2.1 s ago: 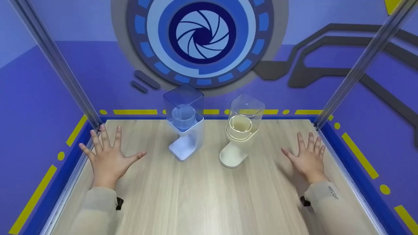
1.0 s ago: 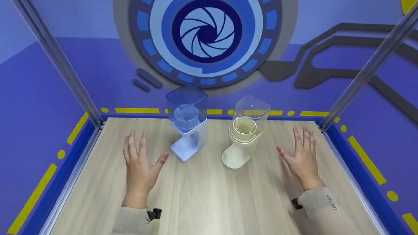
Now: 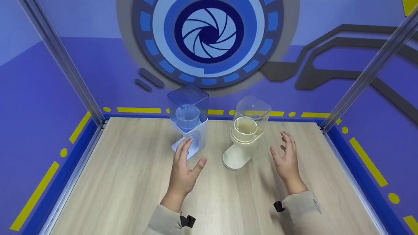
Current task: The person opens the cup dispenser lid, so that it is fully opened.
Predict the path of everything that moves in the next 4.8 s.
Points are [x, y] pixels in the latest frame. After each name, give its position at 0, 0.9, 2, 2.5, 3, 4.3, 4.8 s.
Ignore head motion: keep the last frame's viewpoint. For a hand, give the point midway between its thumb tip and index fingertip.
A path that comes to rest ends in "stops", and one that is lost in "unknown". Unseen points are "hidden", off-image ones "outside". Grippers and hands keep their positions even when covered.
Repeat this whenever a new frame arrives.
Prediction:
clear dispenser lid: [251, 117] [251, 117] [250, 117] [249, 120] [246, 124] stops
left hand: [202, 151] [230, 142] [238, 138] [235, 139] [235, 141] [237, 148] [240, 149]
right hand: [279, 141] [269, 135] [263, 135] [262, 141] [257, 150] [262, 145] [257, 139]

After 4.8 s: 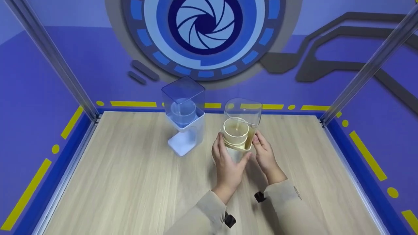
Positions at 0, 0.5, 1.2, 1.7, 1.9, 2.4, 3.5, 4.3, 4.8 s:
cream cup dispenser stand: [235, 143] [234, 143] [234, 144] [234, 145] [234, 146] [233, 147] [225, 153] stops
clear dispenser lid: [242, 121] [241, 120] [240, 121] [241, 122] [241, 123] [240, 123] [230, 129] stops
left hand: [238, 145] [236, 144] [232, 144] [230, 143] [229, 144] [226, 149] [212, 150] [219, 156] [220, 157]
right hand: [256, 134] [255, 134] [254, 138] [253, 143] [251, 146] [249, 150] [234, 167] [243, 152] [237, 150]

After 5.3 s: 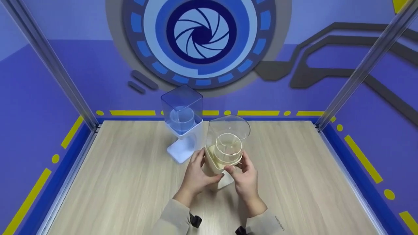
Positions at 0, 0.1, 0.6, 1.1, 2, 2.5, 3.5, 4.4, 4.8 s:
clear dispenser lid: [228, 138] [228, 140] [232, 142] [234, 142] stops
right hand: [234, 159] [235, 160] [237, 164] [245, 141] [241, 138] [242, 138] stops

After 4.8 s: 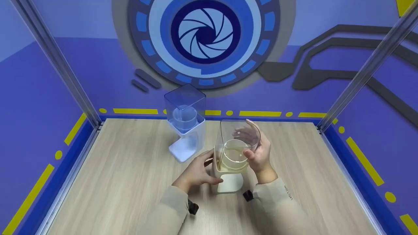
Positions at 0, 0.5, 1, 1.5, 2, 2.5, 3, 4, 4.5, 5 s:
clear dispenser lid: [238, 142] [238, 141] [238, 141] [239, 140] [240, 139] [253, 136] [269, 137] [288, 146] [292, 148] [298, 146]
right hand: [247, 137] [246, 137] [247, 137] [247, 136] [249, 134] [265, 130] [282, 132] [299, 142] [304, 146] [308, 144]

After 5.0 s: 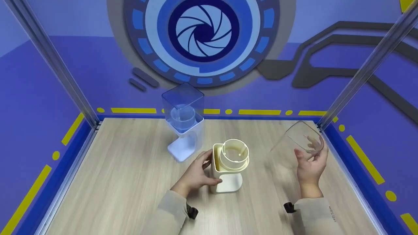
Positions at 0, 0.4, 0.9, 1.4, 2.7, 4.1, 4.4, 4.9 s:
cream cup dispenser stand: [230, 165] [230, 165] [230, 166] [230, 166] [233, 161] [245, 142] [246, 139] [247, 138]
clear dispenser lid: [298, 145] [301, 145] [302, 150] stops
left hand: [221, 167] [221, 167] [221, 167] [221, 167] [226, 163] [236, 145] [237, 142] [237, 141]
right hand: [308, 143] [312, 145] [311, 148] [310, 151] [308, 154] [305, 156] stops

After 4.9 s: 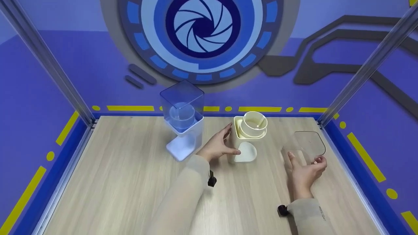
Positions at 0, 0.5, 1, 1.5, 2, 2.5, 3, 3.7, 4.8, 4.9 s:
left hand: [238, 139] [225, 149] [197, 150] [171, 142] [167, 134] [168, 129] [173, 127] [176, 127] [179, 128] [180, 129]
right hand: [306, 156] [312, 154] [313, 150] [281, 143] [231, 136] [215, 128] [205, 123] [202, 124] [201, 136] [203, 136]

